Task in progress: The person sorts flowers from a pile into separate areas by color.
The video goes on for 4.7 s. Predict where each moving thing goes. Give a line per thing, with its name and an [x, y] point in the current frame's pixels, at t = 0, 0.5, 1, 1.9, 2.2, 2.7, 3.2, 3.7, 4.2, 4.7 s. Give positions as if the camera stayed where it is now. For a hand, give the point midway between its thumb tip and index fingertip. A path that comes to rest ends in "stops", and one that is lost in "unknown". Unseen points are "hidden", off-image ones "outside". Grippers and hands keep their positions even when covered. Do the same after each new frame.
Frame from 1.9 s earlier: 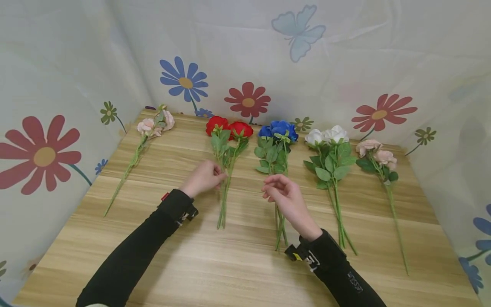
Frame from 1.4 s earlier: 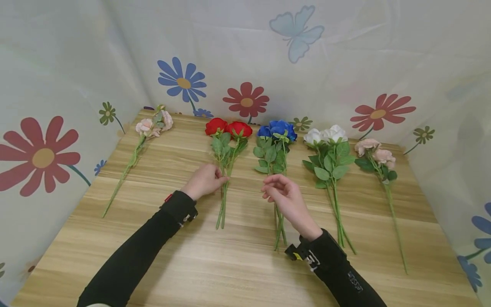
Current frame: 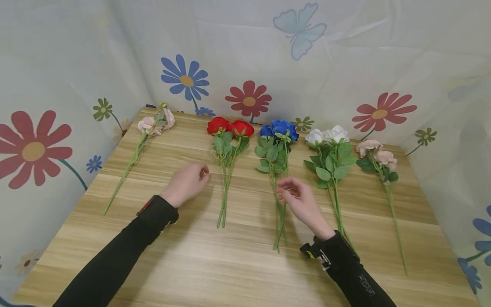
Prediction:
pink flower sprig: [140, 148] [140, 148] [140, 148] [140, 148] [139, 149] [140, 149] [140, 150] [141, 148] [156, 140] [183, 139]
left hand: [215, 174] [192, 174] [165, 168] [136, 167] [136, 171] [136, 175] [137, 176] [137, 176] [152, 168] [179, 169]
right hand: [282, 186] [283, 184] [270, 177] [248, 174] [248, 175] [248, 176] [249, 177] [251, 178] [254, 177] [257, 180]

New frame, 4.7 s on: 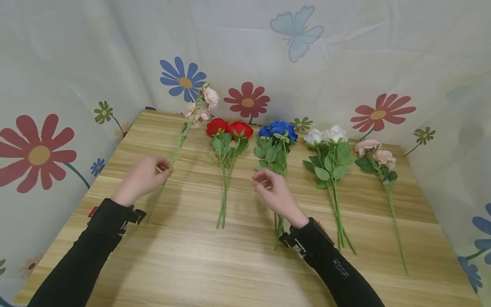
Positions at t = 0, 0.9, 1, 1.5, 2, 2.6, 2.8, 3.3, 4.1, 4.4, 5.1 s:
pink flower sprig: [182, 140] [235, 142] [238, 141] [248, 140] [254, 144] [255, 148] [257, 149] [272, 152] [304, 151] [328, 150] [392, 157]
left hand: [178, 170] [231, 176] [236, 175] [251, 175] [259, 178] [262, 181] [260, 180] [237, 174] [213, 170] [209, 171] [207, 174]
right hand: [256, 180] [259, 194] [257, 197] [249, 203] [249, 203] [255, 208] [258, 209] [273, 208] [303, 210] [323, 210] [372, 212]

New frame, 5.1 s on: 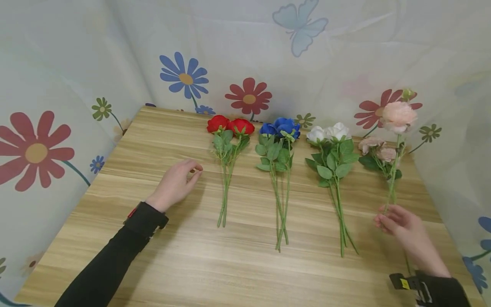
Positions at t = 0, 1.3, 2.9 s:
pink flower sprig: [397, 155] [369, 180] [381, 183]
right hand: [376, 211] [389, 232] [395, 222]

